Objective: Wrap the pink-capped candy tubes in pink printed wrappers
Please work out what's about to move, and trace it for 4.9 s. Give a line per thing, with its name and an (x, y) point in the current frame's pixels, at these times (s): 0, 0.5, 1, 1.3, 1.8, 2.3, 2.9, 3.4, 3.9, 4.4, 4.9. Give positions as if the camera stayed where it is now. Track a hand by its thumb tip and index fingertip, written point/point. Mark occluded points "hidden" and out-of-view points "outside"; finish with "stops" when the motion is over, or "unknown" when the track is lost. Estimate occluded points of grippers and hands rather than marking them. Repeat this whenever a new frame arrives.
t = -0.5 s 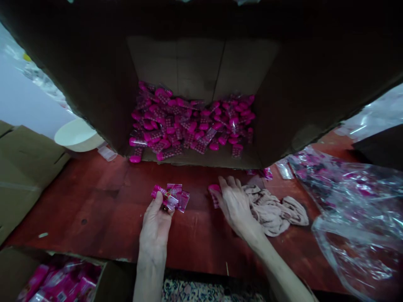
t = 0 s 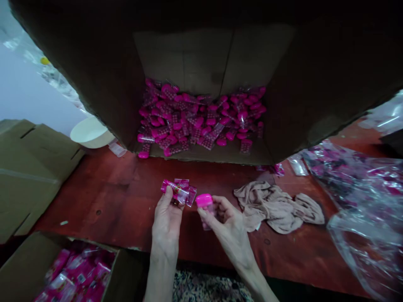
pink printed wrapper: (174, 192) (185, 194) (198, 194) (200, 194) (204, 198) (204, 198) (206, 201) (203, 203) (47, 279) (42, 276) (42, 276)
pink-capped candy tube: (205, 210) (200, 213) (207, 209) (210, 212) (214, 211) (208, 205) (208, 205) (205, 206) (47, 279) (42, 276) (42, 276)
left hand: (171, 187)/(172, 187) (181, 186)/(184, 188) (205, 197)/(198, 187) (210, 205)/(201, 189) (214, 211)/(210, 204) (211, 203)/(211, 203) (213, 207)/(215, 210) (213, 209)/(215, 211) (67, 271)/(91, 254) (168, 201)/(167, 197) (169, 196)/(169, 193)
right hand: (203, 206)/(205, 201) (195, 212)/(199, 204) (203, 211)/(204, 203) (207, 215)/(207, 202) (211, 215)/(219, 193) (212, 214)/(207, 215) (211, 214)/(209, 222) (205, 216)/(205, 221) (250, 208)/(247, 211) (182, 193)/(181, 191) (185, 194)/(180, 196)

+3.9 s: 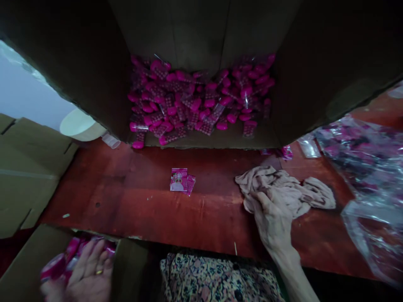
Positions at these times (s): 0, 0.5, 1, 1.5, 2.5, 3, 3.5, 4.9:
pink printed wrapper: (178, 180) (175, 180) (175, 184) (179, 186) (173, 185) (168, 187) (160, 183) (181, 176)
pink-capped candy tube: (249, 127) (249, 127) (249, 127) (249, 127) (249, 127) (249, 127) (238, 137) (198, 197)
left hand: (65, 265)/(91, 246) (164, 192)/(163, 187) (164, 187)/(165, 184) (175, 182)/(181, 183) (176, 182)/(177, 181) (171, 180)/(167, 179) (161, 177)/(159, 177) (191, 178)/(184, 172)
right hand: (252, 195)/(249, 198) (179, 183)/(179, 181) (182, 184)/(177, 186) (189, 189)/(185, 193) (185, 186)/(183, 190) unknown

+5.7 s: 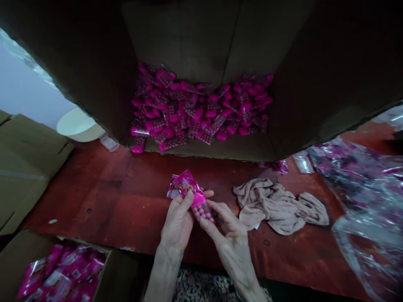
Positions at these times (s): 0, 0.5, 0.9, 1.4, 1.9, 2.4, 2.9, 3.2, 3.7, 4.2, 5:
pink printed wrapper: (190, 187) (194, 187) (197, 191) (197, 194) (196, 194) (191, 199) (190, 200) (191, 198) (189, 197) (193, 196) (199, 201)
pink-capped candy tube: (201, 209) (206, 206) (208, 209) (206, 209) (204, 208) (201, 209) (200, 209) (200, 206) (199, 206) (202, 201) (203, 201)
left hand: (194, 189)/(201, 191) (199, 191)/(204, 195) (205, 200)/(208, 199) (203, 203)/(205, 197) (196, 201)/(201, 205) (184, 195)/(184, 186) (166, 185)/(173, 192) (195, 203)/(193, 200) (193, 202)/(192, 199) (195, 198)/(197, 198) (204, 206)/(205, 201)
right hand: (203, 216)/(202, 202) (212, 219)/(208, 200) (209, 221)/(207, 202) (207, 219)/(208, 200) (205, 216)/(206, 202) (203, 220)/(201, 204) (206, 218)/(202, 204) (205, 217)/(207, 201) (204, 219)/(202, 212) (206, 216)/(204, 207) (203, 219)/(208, 200)

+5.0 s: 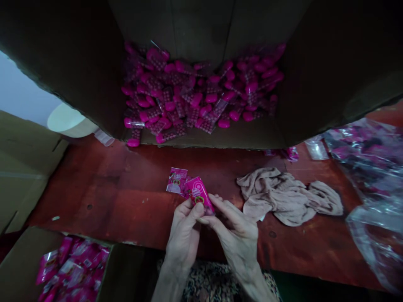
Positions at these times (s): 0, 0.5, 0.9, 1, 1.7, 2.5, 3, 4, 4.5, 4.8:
pink printed wrapper: (198, 195) (175, 202) hidden hidden hidden hidden hidden hidden hidden hidden
pink-capped candy tube: (201, 200) (176, 203) hidden hidden hidden hidden hidden hidden hidden hidden
pink printed wrapper: (176, 180) (176, 180) (176, 180) (176, 180) (177, 177) (173, 183) (179, 188) (177, 187) (170, 181) (163, 180)
pink-capped candy tube: (224, 122) (224, 122) (224, 122) (224, 122) (224, 122) (224, 122) (224, 122) (224, 122) (224, 122) (223, 135)
left hand: (204, 201)/(206, 195) (167, 202)/(168, 199) unknown
right hand: (203, 214)/(208, 195) (214, 222)/(204, 207) (281, 195)/(276, 188) (283, 193)/(275, 191) (275, 189)/(274, 179) (177, 186)/(172, 191) (185, 198)/(178, 200) (179, 196)/(187, 202) (222, 142)/(208, 137) (224, 142)/(215, 131)

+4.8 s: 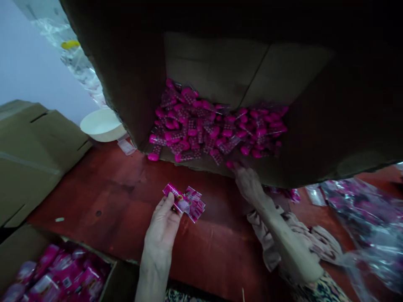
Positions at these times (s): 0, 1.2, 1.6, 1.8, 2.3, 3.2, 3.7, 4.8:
pink printed wrapper: (176, 198) (181, 201) (188, 206) (190, 206) (195, 206) (197, 206) (204, 210) (195, 203)
pink-capped candy tube: (234, 166) (202, 222) (207, 223) (208, 222) (212, 225) (217, 221) (226, 228) (207, 224)
left hand: (173, 195)/(170, 194) (177, 195)/(183, 196) (186, 198)/(184, 196) (191, 200)/(189, 197) (201, 207)/(199, 202) (209, 218)/(205, 208) (217, 222)/(210, 212) (201, 214)/(203, 213)
right hand: (237, 173)/(229, 162) (195, 225)/(202, 219) (203, 226)/(206, 216) (201, 225)/(208, 216) (201, 224)/(212, 218) (216, 222)/(218, 215) (223, 226)/(228, 218) (212, 230)/(209, 218)

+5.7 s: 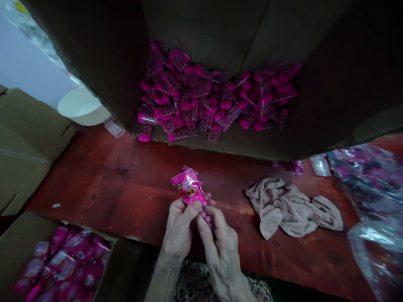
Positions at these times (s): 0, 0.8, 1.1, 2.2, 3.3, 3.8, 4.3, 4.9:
pink printed wrapper: (190, 187) (190, 188) (190, 188) (189, 188) (188, 190) (182, 191) (179, 194) (178, 200)
pink-capped candy tube: (201, 207) (200, 209) (200, 208) (199, 207) (197, 211) (193, 210) (192, 214) (195, 213)
left hand: (200, 199)/(205, 193) (191, 200)/(201, 195) (193, 202)/(197, 199) (190, 205)/(192, 200) (190, 199)/(196, 196) (184, 197)/(190, 195) (162, 192)/(167, 176) (168, 192)/(164, 191)
right hand: (201, 219)/(196, 212) (200, 215)/(200, 198) (201, 220)/(206, 195) (202, 214)/(203, 198) (194, 219)/(191, 221) (194, 220)/(192, 221) (191, 222)/(190, 229) (197, 224)/(193, 226)

